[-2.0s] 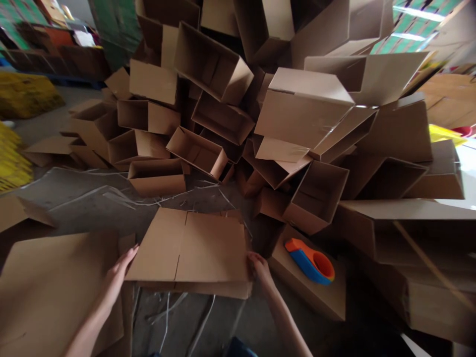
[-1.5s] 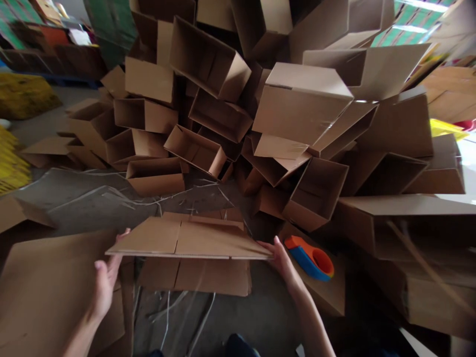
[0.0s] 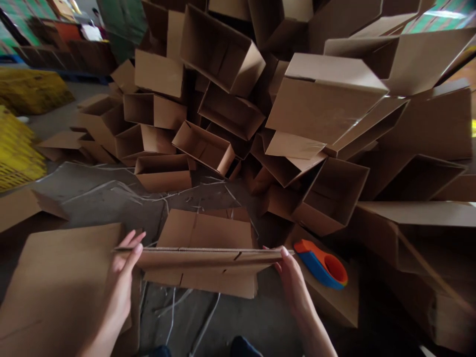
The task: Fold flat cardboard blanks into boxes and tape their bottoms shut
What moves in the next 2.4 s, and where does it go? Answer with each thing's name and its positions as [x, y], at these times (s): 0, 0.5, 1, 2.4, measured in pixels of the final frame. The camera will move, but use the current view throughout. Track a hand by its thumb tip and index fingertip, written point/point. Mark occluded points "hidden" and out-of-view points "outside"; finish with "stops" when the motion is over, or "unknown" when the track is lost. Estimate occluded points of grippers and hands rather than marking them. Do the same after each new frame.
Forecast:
left hand: [141, 240]/[135, 229] [150, 245]/[139, 230] [152, 247]/[139, 231] [150, 256]/[140, 239]
right hand: [281, 248]/[270, 251] [285, 248]/[279, 248] [285, 248]/[277, 241] [288, 247]/[280, 236]

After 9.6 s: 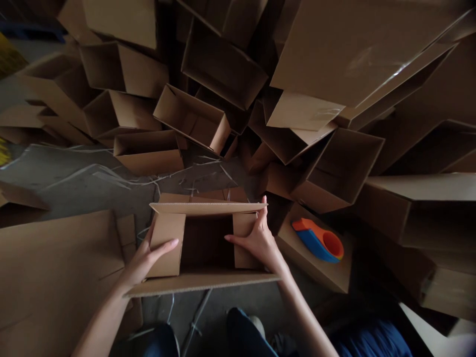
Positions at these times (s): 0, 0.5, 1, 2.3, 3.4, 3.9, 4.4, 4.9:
left hand: [179, 236]/[175, 220] [180, 232]/[171, 213] [184, 221]/[175, 214] [177, 220]/[173, 215] stops
right hand: [226, 236]/[262, 195] [234, 230]/[260, 194] [246, 220]/[249, 203] [222, 288]/[228, 287] [206, 301]/[232, 278] [209, 291]/[228, 267] [207, 285]/[228, 263] [207, 284]/[227, 263]

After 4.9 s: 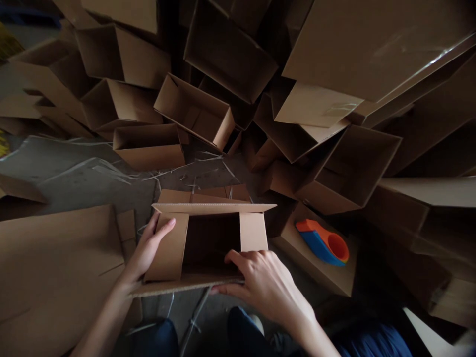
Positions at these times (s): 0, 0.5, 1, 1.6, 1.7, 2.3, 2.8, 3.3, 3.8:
right hand: [208, 290]/[229, 266] [210, 284]/[234, 280] [209, 280]/[233, 275] [207, 267]/[228, 265] [207, 268]/[226, 263] [207, 265]/[219, 249] [207, 263]/[216, 244] [214, 241]/[213, 237] [215, 237]/[213, 224]

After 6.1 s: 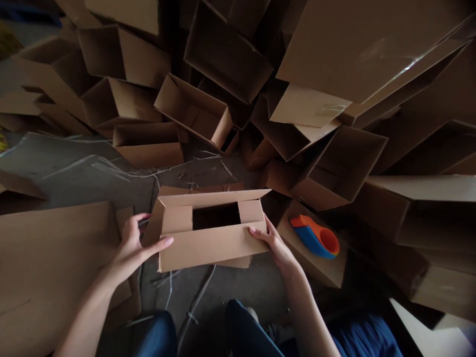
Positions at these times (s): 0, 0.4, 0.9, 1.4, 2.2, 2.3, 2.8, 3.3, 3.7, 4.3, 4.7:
left hand: [168, 236]/[153, 217] [175, 238]/[154, 251] [172, 238]/[158, 237] [171, 234]/[157, 197] [172, 239]/[169, 203] [172, 238]/[169, 204] [172, 241]/[170, 206] [168, 244]/[172, 213] [169, 246]/[171, 216] [173, 235]/[170, 218] [175, 229]/[170, 216]
right hand: [251, 227]/[252, 206] [249, 226]/[252, 207] [229, 259]/[255, 199] [214, 254]/[211, 194] [219, 250]/[215, 198] [219, 251]/[216, 199] [217, 256]/[213, 202] [217, 259]/[213, 219] [215, 262]/[213, 223] stops

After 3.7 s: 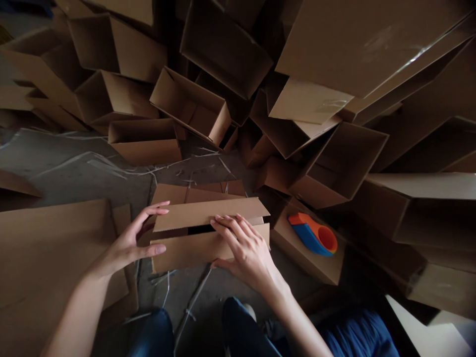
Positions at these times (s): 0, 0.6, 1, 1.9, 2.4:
left hand: [164, 244]/[167, 214] [168, 233]/[166, 216] [170, 227]/[165, 214] stops
right hand: [212, 261]/[209, 222] [211, 262]/[210, 223] [209, 262]/[210, 222] [264, 209]/[257, 191] [262, 214]/[256, 214]

